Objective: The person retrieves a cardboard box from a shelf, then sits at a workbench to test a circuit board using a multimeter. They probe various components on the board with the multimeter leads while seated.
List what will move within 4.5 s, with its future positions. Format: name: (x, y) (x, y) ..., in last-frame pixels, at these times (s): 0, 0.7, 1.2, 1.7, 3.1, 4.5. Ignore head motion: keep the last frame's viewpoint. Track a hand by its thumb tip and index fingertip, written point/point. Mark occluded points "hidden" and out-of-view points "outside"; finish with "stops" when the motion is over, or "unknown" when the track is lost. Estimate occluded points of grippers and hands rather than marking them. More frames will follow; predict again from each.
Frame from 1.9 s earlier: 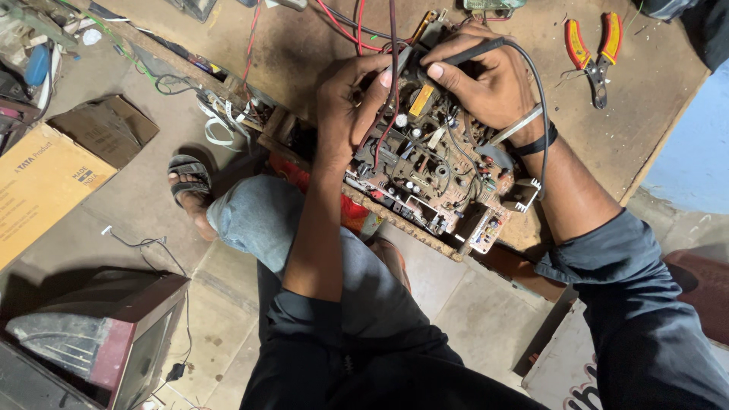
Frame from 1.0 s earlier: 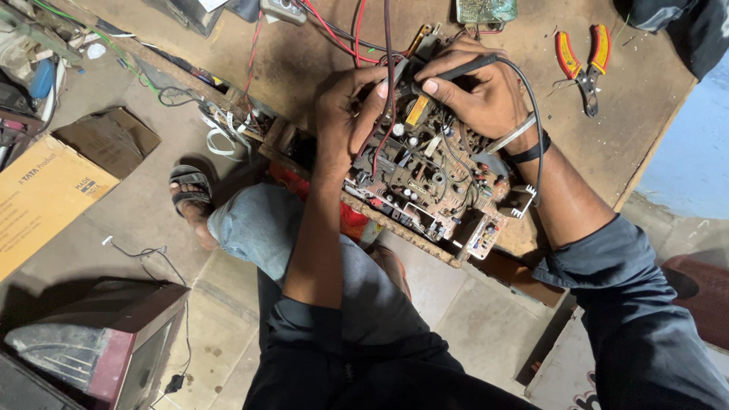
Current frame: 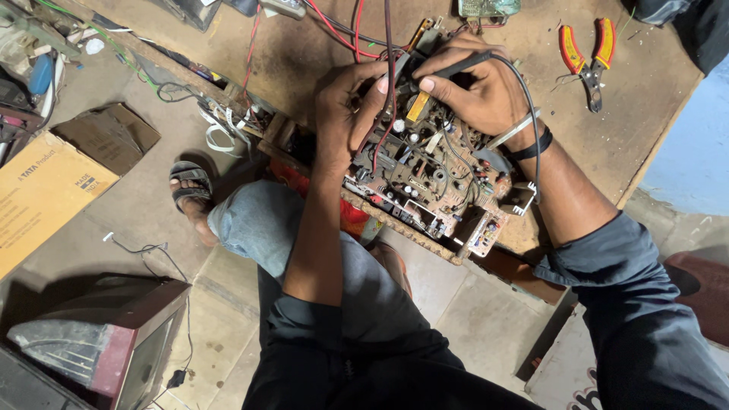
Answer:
black multimeter probe: (458, 67) (459, 58) (461, 58) (460, 60) (455, 66) (472, 57)
right hand: (423, 84)/(425, 74) (423, 80)/(424, 67) (424, 80)/(425, 67) (423, 81)/(424, 69) (419, 86)/(420, 75) (439, 69)/(439, 49)

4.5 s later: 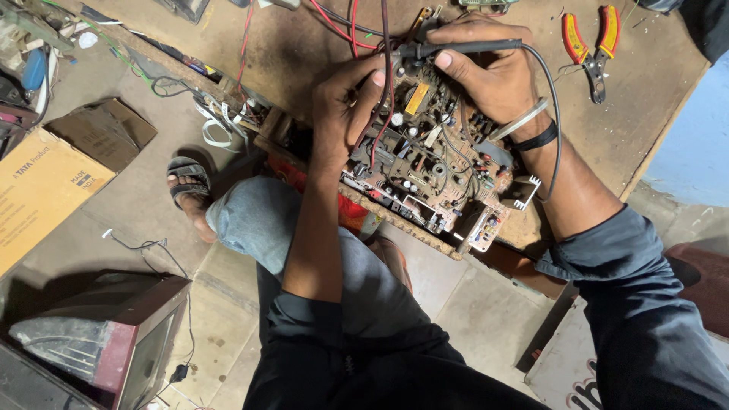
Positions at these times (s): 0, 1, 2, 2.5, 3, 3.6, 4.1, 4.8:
black multimeter probe: (469, 47) (472, 67) (456, 59) (454, 59) (457, 57) (458, 64) (458, 68) (459, 59)
right hand: (435, 60)/(435, 39) (451, 76)/(433, 73) (420, 77)/(424, 68) (419, 78)/(424, 68) (420, 77)/(422, 66) (422, 85)/(429, 71) (417, 87)/(430, 74) (422, 78)/(432, 70)

